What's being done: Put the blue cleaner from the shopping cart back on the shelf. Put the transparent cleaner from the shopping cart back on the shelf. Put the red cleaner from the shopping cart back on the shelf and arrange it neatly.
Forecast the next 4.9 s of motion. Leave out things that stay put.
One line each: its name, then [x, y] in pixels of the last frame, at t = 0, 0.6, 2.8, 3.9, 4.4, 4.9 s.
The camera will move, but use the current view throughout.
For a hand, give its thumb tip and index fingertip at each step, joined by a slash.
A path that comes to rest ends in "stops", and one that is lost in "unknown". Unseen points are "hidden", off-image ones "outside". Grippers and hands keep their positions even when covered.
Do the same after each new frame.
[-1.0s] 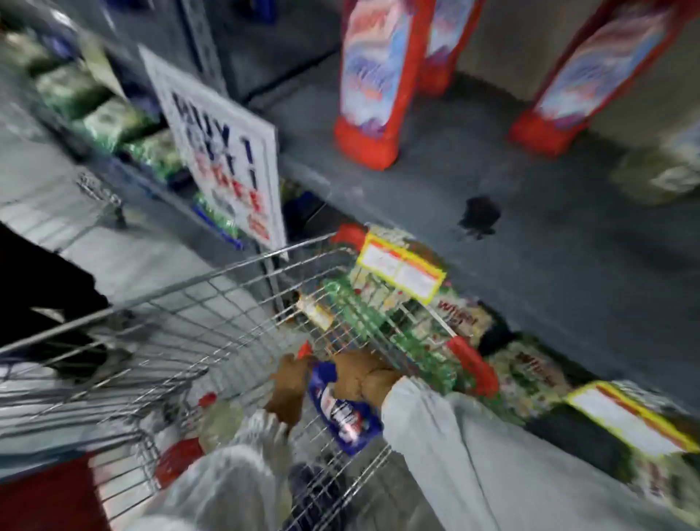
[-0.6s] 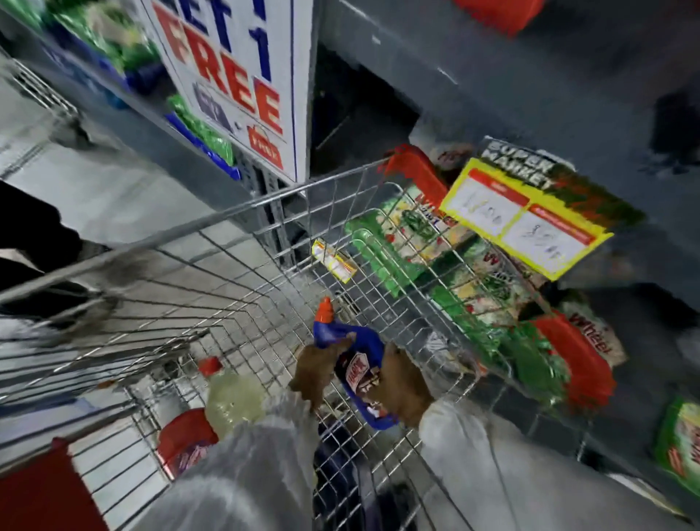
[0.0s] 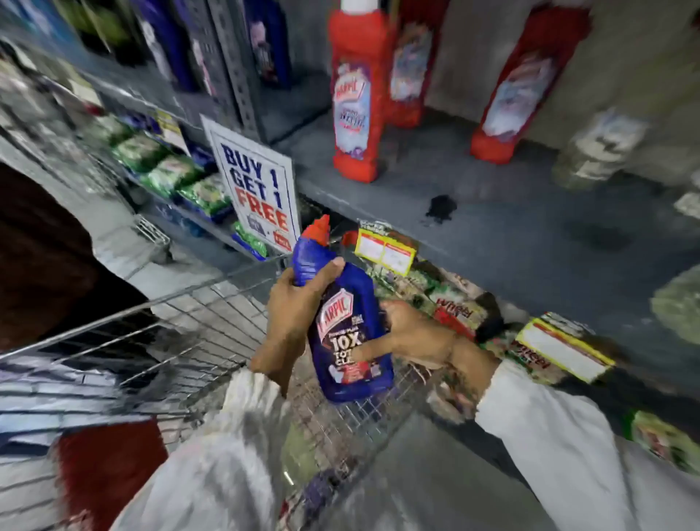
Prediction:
blue Harpic cleaner bottle: [341, 323] outside hidden outside stops
transparent cleaner bottle with red cap: [299, 454] hidden [254, 352] [670, 195] [641, 199] [641, 199]
red Harpic bottle with white cap: [226, 423] [226, 423] [226, 423] hidden hidden [236, 465]
left hand: [342, 265]/[333, 273] outside [262, 310]/[262, 308] outside [444, 205]/[434, 189] [198, 409]/[210, 420]
right hand: [359, 361]/[343, 330] outside [280, 399]/[264, 390] [592, 269]/[628, 220] [440, 287]/[450, 270] [240, 473]/[256, 462]

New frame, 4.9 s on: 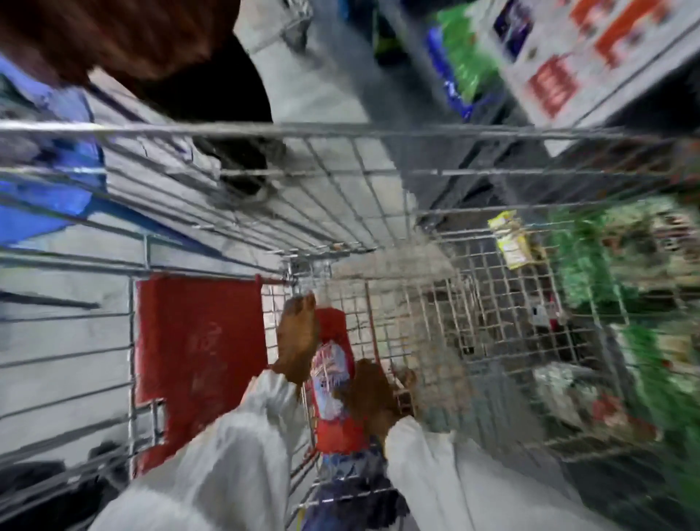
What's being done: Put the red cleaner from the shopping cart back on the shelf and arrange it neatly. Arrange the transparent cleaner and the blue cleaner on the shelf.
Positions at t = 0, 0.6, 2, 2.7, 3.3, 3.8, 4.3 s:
red Harpic bottle with white cap: [332, 378] [385, 360] hidden hidden hidden hidden hidden
left hand: [309, 291]/[316, 306] [392, 294]/[382, 295] unknown
right hand: [333, 384]/[350, 374] [374, 385]/[378, 352] unknown

